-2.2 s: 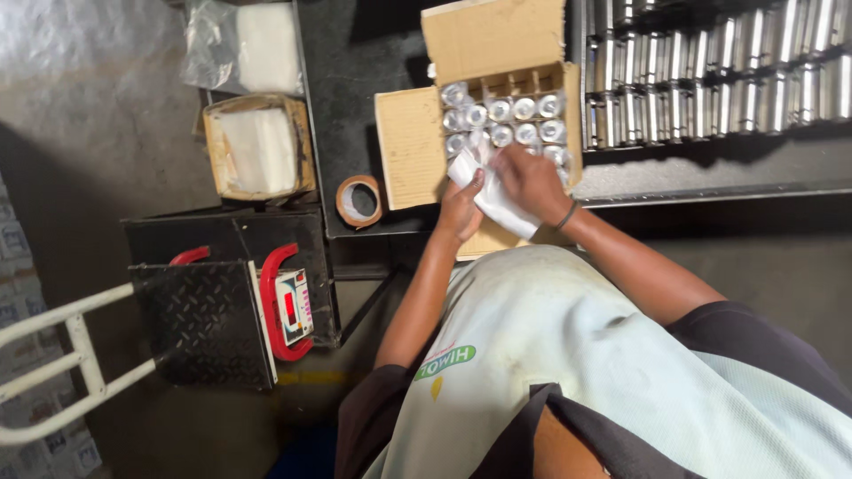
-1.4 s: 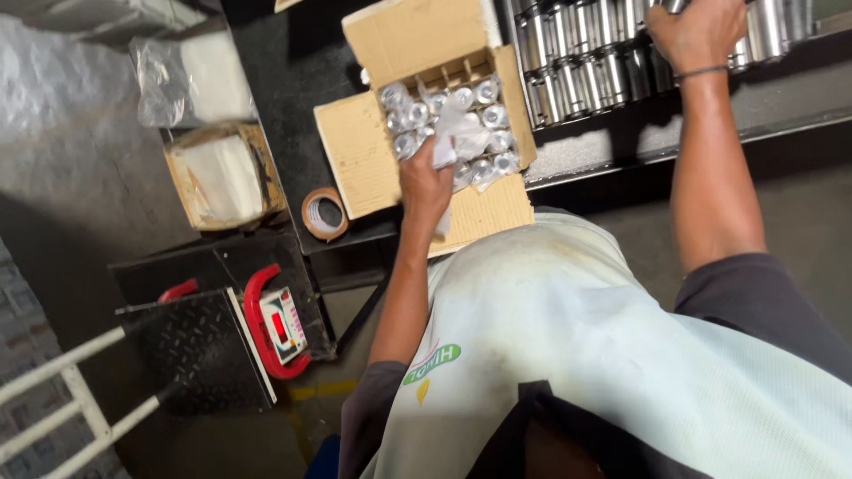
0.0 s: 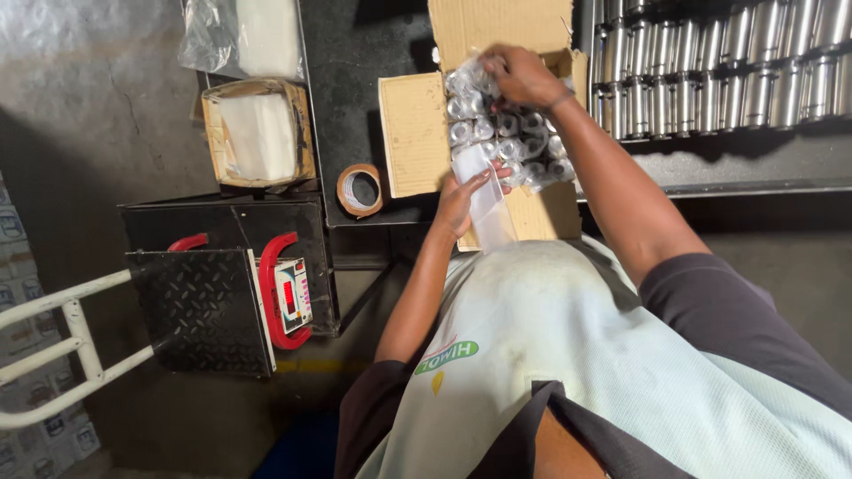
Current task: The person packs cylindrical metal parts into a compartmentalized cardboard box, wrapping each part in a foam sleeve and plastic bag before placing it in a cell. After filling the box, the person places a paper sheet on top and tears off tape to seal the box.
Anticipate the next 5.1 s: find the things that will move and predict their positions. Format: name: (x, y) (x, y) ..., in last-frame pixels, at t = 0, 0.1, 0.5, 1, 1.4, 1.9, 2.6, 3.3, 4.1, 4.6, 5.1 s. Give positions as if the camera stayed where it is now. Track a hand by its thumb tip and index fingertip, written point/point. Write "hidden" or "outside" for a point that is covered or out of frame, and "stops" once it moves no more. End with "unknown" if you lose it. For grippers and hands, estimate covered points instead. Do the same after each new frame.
thin bunch of plastic bags: (482, 193) (485, 193) (470, 198) (476, 177) (489, 148) (520, 138) (518, 142) (491, 164) (476, 180) (519, 141) (511, 148)
steel cylinder: hidden hidden hidden hidden hidden hidden (780, 52) (547, 184) (507, 77) stops
left hand: (488, 170)/(492, 157) (492, 168)/(499, 159) (473, 170)/(477, 161) (480, 152)/(481, 138) (509, 132)/(514, 134) (541, 155)/(534, 145) (528, 152)/(514, 156) (514, 148)/(521, 154) (475, 157)/(475, 144) (543, 146)/(538, 150) (526, 146)/(515, 149)
right hand: (487, 68)/(483, 61) (483, 69)/(487, 60) (462, 83)/(476, 70) (503, 131)/(504, 129) (577, 137)/(576, 151) (638, 119)/(640, 93) (727, 52)/(782, 32) (547, 150)/(531, 152) (507, 141)/(516, 128) (586, 157)/(591, 156) (742, 120)/(786, 109)

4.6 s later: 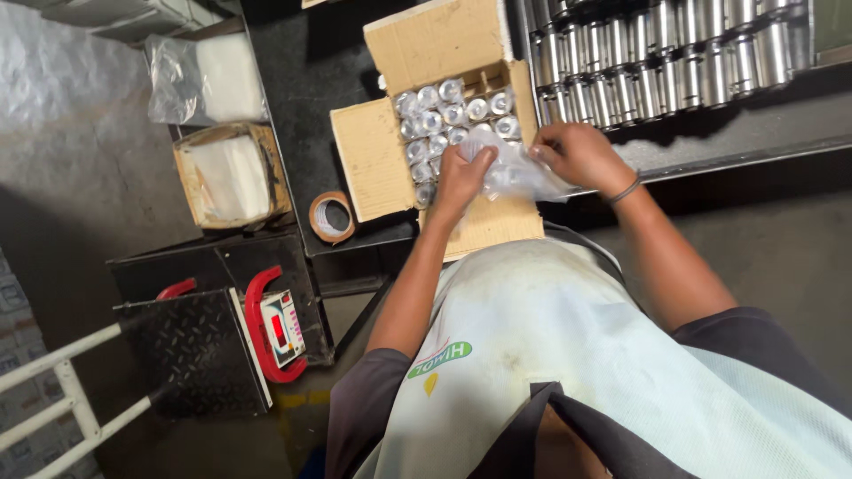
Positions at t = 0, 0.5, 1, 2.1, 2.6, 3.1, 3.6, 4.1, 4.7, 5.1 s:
thin bunch of plastic bags: (473, 149) (461, 158) (518, 181) (502, 177) (528, 141) (516, 176) (484, 143) (520, 131) (502, 177) hidden
steel cylinder: hidden hidden (531, 167) (469, 86) stops
steel cylinder: hidden hidden hidden hidden hidden hidden hidden (550, 157) (514, 178) (500, 77)
left hand: (496, 151)/(492, 155) (474, 154)/(466, 158) (517, 165)/(518, 164) (474, 154)/(473, 158) (501, 154)/(492, 176) (528, 154)/(530, 170) (473, 149)/(467, 160) (511, 156)/(502, 167) (450, 157)/(463, 174) (407, 202)/(411, 215)
right hand: (536, 156)/(541, 154) (684, 101)/(723, 85) (533, 167)/(529, 154) (498, 156)/(505, 150) (554, 151)/(548, 123) (539, 176)/(545, 116) (626, 123)/(666, 95) (598, 143)/(578, 162) (521, 179)/(507, 155) (532, 81)/(529, 81)

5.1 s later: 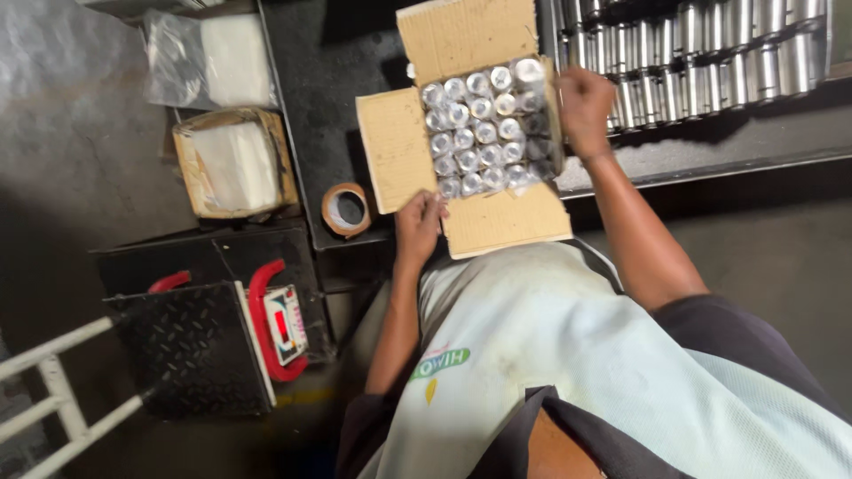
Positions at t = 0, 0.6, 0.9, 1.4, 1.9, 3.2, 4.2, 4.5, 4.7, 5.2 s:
white cardboard box with dividers: (487, 130) (476, 131) (462, 188) (462, 200) (476, 201) (469, 200) (468, 200) (469, 197) (467, 203) (469, 212)
brown packing tape roll: (346, 209) (346, 209) (346, 209) (346, 209) (346, 209) (471, 157) (469, 182) (470, 184) (465, 221) (449, 264)
left hand: (438, 195)/(440, 208) (443, 194)/(442, 198) (418, 224)/(395, 220) (413, 214)/(347, 189) (462, 187)/(469, 164) (487, 213)/(461, 191) (485, 223)/(448, 208) (488, 223)/(448, 207) (481, 268)/(462, 246) (468, 258)/(449, 253)
right hand: (576, 75)/(572, 76) (546, 187)/(534, 188) (504, 230)/(522, 233) (481, 248)/(476, 194) (538, 209)/(560, 176) (473, 188)/(470, 179) (456, 149)/(456, 141) (434, 128)/(440, 114) (408, 174)/(431, 156) (410, 212)/(417, 186)

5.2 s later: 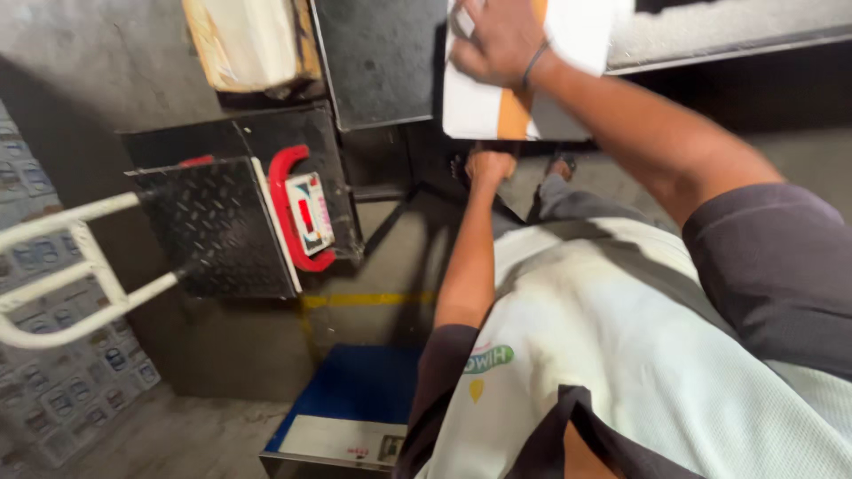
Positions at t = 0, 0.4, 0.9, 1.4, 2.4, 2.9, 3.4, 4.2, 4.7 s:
white cardboard box with dividers: (526, 67) (524, 78) (524, 78) (537, 40) (245, 202) (209, 217) (213, 203) (533, 298) (731, 370)
brown packing tape roll: (493, 153) (503, 172) (459, 183) (333, 81) stops
left hand: (516, 140)/(493, 135) (512, 156)/(499, 166) (426, 213)/(426, 211) (455, 105)/(464, 106) (282, 266)/(274, 266) (278, 284)/(289, 276) unknown
right hand: (449, 58)/(460, 22) (496, 149)/(497, 157) (440, 180)/(456, 176) (496, 17)/(498, 6) (161, 138)/(173, 150) (194, 170)/(203, 169) (121, 166)/(142, 179) (498, 377)/(514, 363) (784, 460)/(787, 439)

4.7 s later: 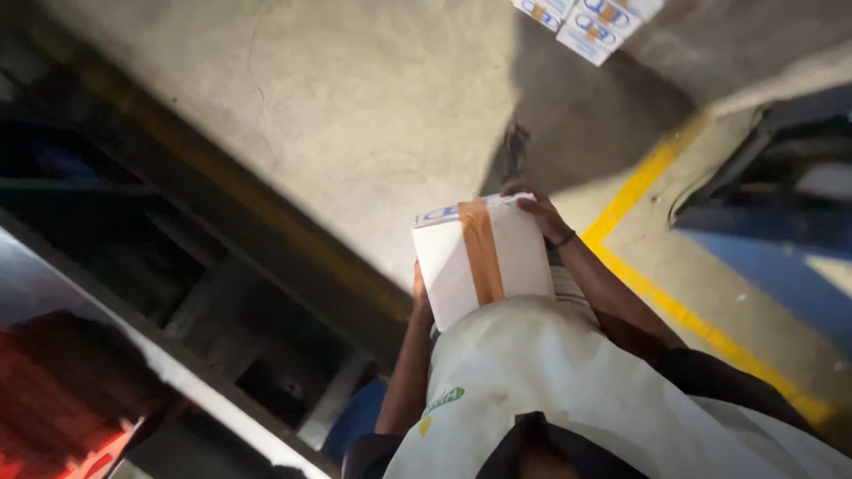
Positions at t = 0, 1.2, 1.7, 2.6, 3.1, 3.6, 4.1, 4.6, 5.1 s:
white cardboard box with dividers: (482, 259) outside hidden hidden hidden hidden hidden hidden hidden
left hand: (420, 244)/(436, 230) outside (462, 133)/(468, 135) (625, 455)/(617, 447) (600, 422)/(602, 414) outside outside outside outside
right hand: (509, 189)/(490, 184) outside unknown

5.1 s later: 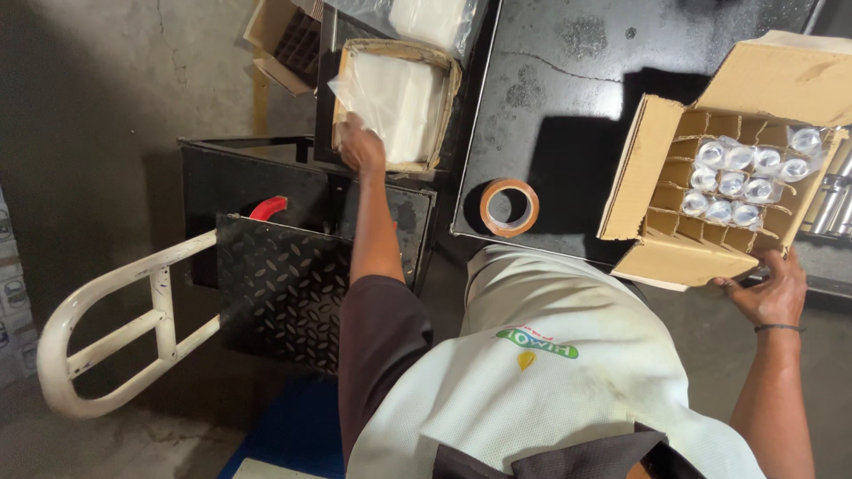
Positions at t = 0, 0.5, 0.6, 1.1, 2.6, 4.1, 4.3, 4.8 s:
cardboard box with dividers: (732, 184) (729, 190) (727, 189) (720, 187) (731, 162) (716, 176) stops
thick stack of white plastic bags: (379, 106) (388, 107) (388, 107) (388, 108) (589, 160) (667, 287) (677, 283) (714, 297)
left hand: (363, 120)/(360, 112) (381, 104)/(378, 100) (370, 105)/(365, 98) (389, 101)/(386, 116) (574, 155)/(569, 154) (621, 268)/(633, 246) (629, 276)/(649, 240) (664, 274)/(691, 270)
right hand: (709, 277)/(750, 256) (709, 275)/(749, 258) (708, 274)/(749, 258) (706, 272)/(750, 258) (695, 238)/(753, 198) (721, 298)/(716, 275) (713, 310)/(720, 261) (742, 302)/(731, 288)

